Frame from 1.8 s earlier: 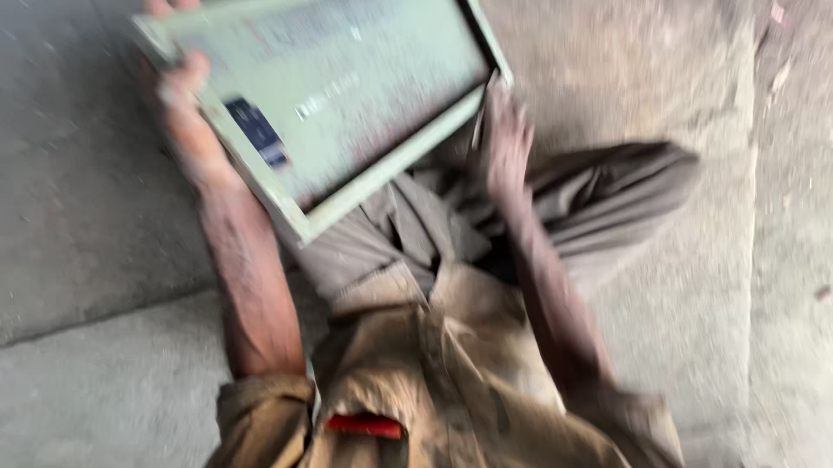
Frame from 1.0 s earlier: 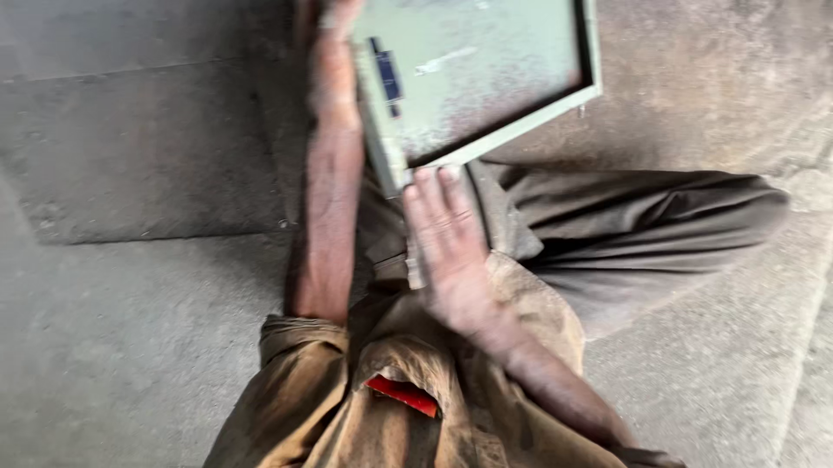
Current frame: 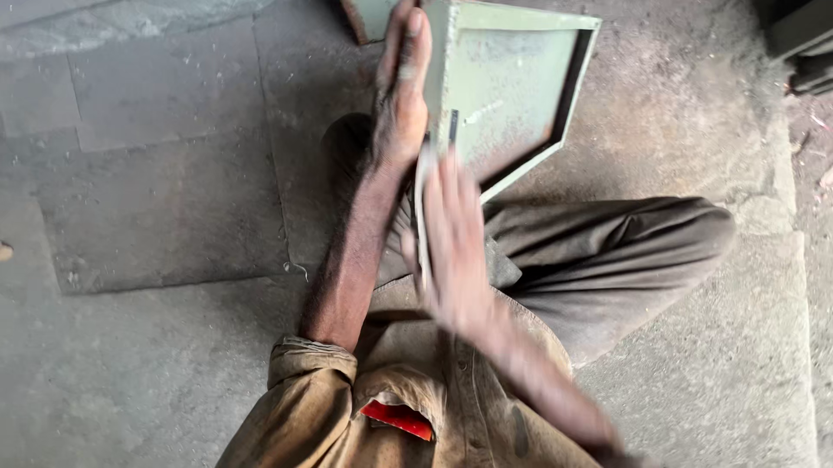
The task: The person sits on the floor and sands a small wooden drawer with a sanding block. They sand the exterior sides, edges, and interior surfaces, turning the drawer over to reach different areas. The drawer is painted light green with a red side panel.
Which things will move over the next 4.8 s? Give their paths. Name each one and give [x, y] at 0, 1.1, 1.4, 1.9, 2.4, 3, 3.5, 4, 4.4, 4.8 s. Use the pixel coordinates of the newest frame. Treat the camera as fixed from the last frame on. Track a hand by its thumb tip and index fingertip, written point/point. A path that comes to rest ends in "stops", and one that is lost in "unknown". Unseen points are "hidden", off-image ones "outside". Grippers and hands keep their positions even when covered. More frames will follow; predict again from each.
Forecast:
light green shallow drawer: [501, 99] [518, 71] [510, 94] [436, 88] [418, 91] [412, 70] [410, 73] [409, 65] [409, 59] [417, 95]
pale folded sandpaper: [427, 208] [424, 185] [419, 241] hidden hidden [549, 97] [548, 98] [549, 101] [555, 103] [544, 104]
left hand: [409, 41]/[440, 12] [416, 84]/[423, 30] [410, 42]/[438, 3] [317, 26]/outside [327, 61]/[308, 33] [333, 57]/[312, 27] [334, 59]/[310, 30] [327, 56]/[309, 27] [332, 59]/[315, 23] [341, 66]/[321, 30]
right hand: [402, 215]/[432, 144] [409, 212]/[438, 142] [406, 208]/[427, 141] [534, 205]/[533, 167] [554, 137]/[551, 109] [548, 98]/[544, 74] [546, 103]/[543, 78] [550, 109]/[549, 86] [547, 105]/[546, 82] [542, 89]/[544, 63]

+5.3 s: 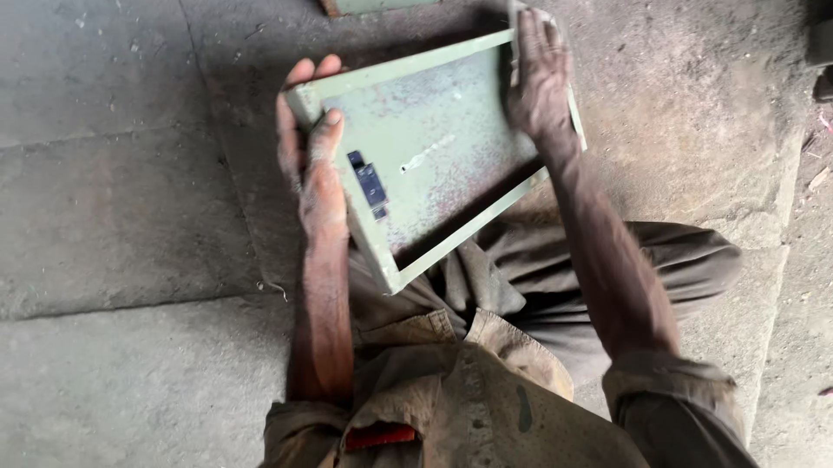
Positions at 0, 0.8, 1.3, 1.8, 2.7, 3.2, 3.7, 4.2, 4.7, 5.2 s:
light green shallow drawer: [431, 149] [439, 150] [451, 154] [460, 142] [459, 143] [457, 145] [458, 140] [594, 212] [659, 252] [653, 232]
pale folded sandpaper: [523, 42] [456, 60] [504, 48] [524, 31] [478, 62] [485, 51] [377, 95] hidden hidden hidden
left hand: [337, 120]/[312, 79] [335, 117]/[316, 77] [340, 114]/[321, 79] [350, 110]/[330, 72] [346, 108]/[330, 72] [344, 94]/[327, 57] [351, 95]/[327, 52] [580, 250]/[616, 179] [608, 290]/[684, 245] [609, 267]/[695, 213]
right hand: [518, 63]/[527, 17] [478, 107]/[448, 56] [517, 89]/[498, 43] [523, 70]/[514, 16] [503, 73]/[506, 26] [478, 82]/[485, 23] [457, 114]/[404, 70] [598, 234]/[578, 214] [511, 261]/[509, 247] [513, 257]/[507, 244]

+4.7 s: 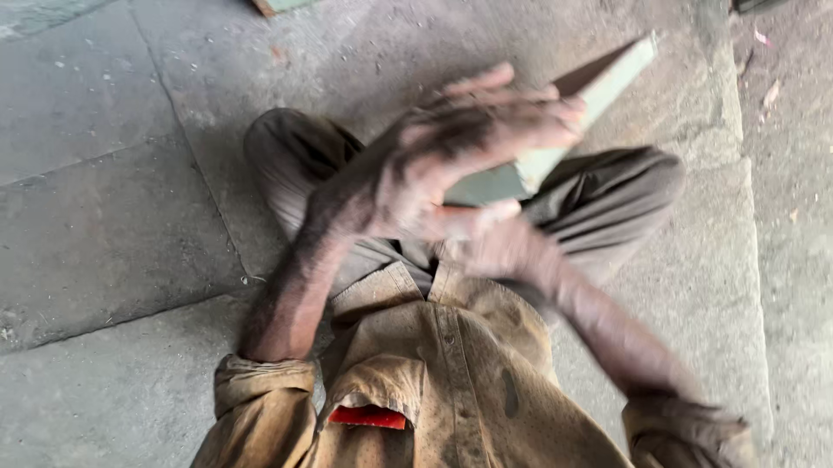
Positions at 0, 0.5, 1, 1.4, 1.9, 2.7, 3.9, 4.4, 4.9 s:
light green shallow drawer: [540, 149] [520, 125] [535, 115] [530, 105] [523, 91] [591, 108] [612, 108] [612, 124] [591, 97]
pale folded sandpaper: hidden hidden [423, 234] [442, 219] [501, 165] [591, 82] [504, 161] [563, 100] [527, 136]
left hand: [511, 203]/[549, 130] [500, 175]/[540, 89] [519, 164]/[565, 77] [511, 144]/[556, 42] [489, 114]/[495, 6] [516, 167]/[558, 68] [528, 190]/[559, 102] [524, 203]/[558, 109] [526, 154]/[531, 43]
right hand: [467, 217]/[463, 203] [465, 211]/[459, 199] [438, 240]/[423, 215] [465, 215]/[434, 176] [472, 192]/[454, 157] [625, 76]/[613, 58] [525, 144]/[518, 128] [580, 80]/[567, 65] [533, 147]/[539, 121]

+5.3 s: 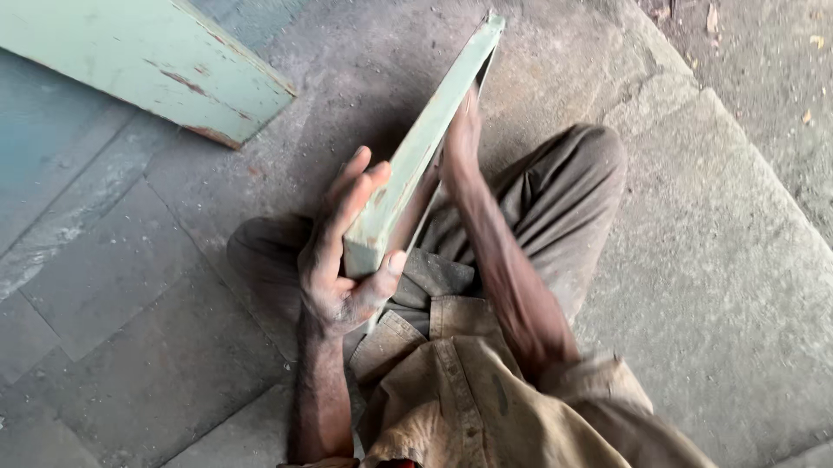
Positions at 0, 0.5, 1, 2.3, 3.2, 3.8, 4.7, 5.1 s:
light green shallow drawer: [419, 162] [407, 154] [406, 145] [395, 199] [336, 130] [343, 152] [352, 156] [357, 153]
left hand: [397, 254]/[362, 182] [360, 261]/[316, 195] [363, 253]/[320, 184] [408, 246]/[371, 180] [278, 165]/[245, 79] [286, 162]/[246, 88] [286, 194]/[239, 127] [288, 202]/[238, 135]
right hand: [460, 91]/[454, 82] [456, 77]/[462, 58] [453, 90]/[460, 71] [473, 148]/[455, 130] [352, 183]/[340, 128] [371, 93]/[384, 39] [412, 106]/[428, 105] [417, 106]/[432, 110]

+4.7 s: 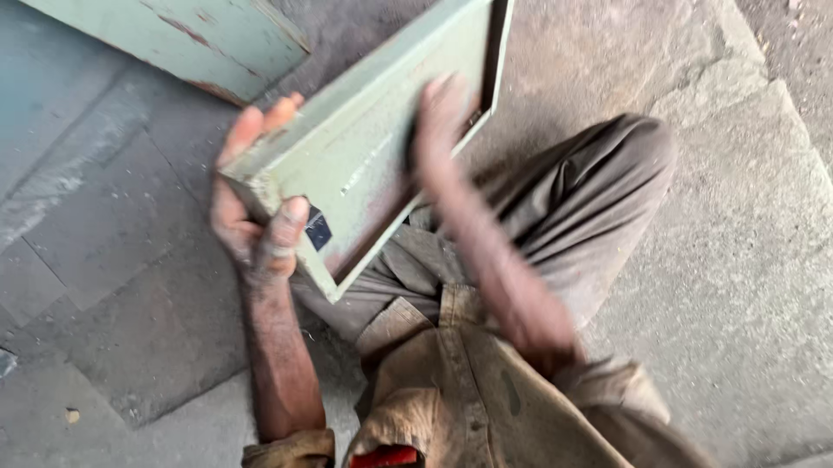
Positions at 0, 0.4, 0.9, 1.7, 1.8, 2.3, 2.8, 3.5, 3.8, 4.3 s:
light green shallow drawer: [377, 146] [383, 141] [385, 140] [353, 138] [341, 148] [339, 137] [338, 135] [330, 143] [324, 152] [327, 152]
pale folded sandpaper: hidden hidden hidden hidden hidden [302, 105] [352, 118] [400, 120] [342, 211] [377, 180]
left hand: [300, 190]/[246, 104] [302, 197]/[245, 114] [299, 203]/[236, 123] [267, 181]/[200, 92] [261, 177]/[205, 95] [256, 164]/[249, 122] [263, 145]/[254, 128] [251, 143]/[252, 131] [281, 156]/[283, 137] [292, 155]/[301, 143]
right hand: [443, 75]/[460, 71] [449, 75]/[464, 78] [435, 84]/[456, 75] [365, 143]/[357, 79] [358, 132]/[360, 68] [389, 129]/[344, 101] [376, 166]/[349, 127] [386, 176]/[375, 147] [381, 244]/[351, 231] [408, 225]/[388, 217]

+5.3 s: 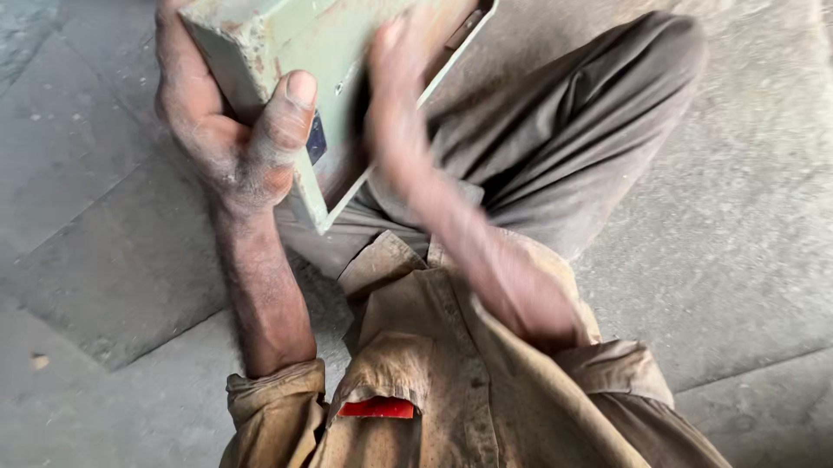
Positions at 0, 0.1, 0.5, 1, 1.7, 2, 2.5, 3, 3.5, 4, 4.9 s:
light green shallow drawer: [364, 58] [369, 89] [362, 93] [375, 82] [402, 90] [377, 55] [322, 77] [298, 83] [317, 81] [351, 84] [334, 64]
left hand: [303, 102]/outside [312, 133]/[240, 22] [280, 156]/[187, 61] [284, 164]/[185, 56] [312, 159]/[222, 46] [297, 138]/[211, 30] [239, 126]/[175, 29] [234, 112]/[174, 40] [270, 149]/[202, 48] [264, 168]/[180, 75] [256, 103]/outside
right hand: [412, 75]/[419, 48] [451, 13]/[449, 2] [442, 18]/outside outside outside outside [371, 15]/outside [384, 26]/outside [433, 16]/[440, 1] [431, 4]/outside outside

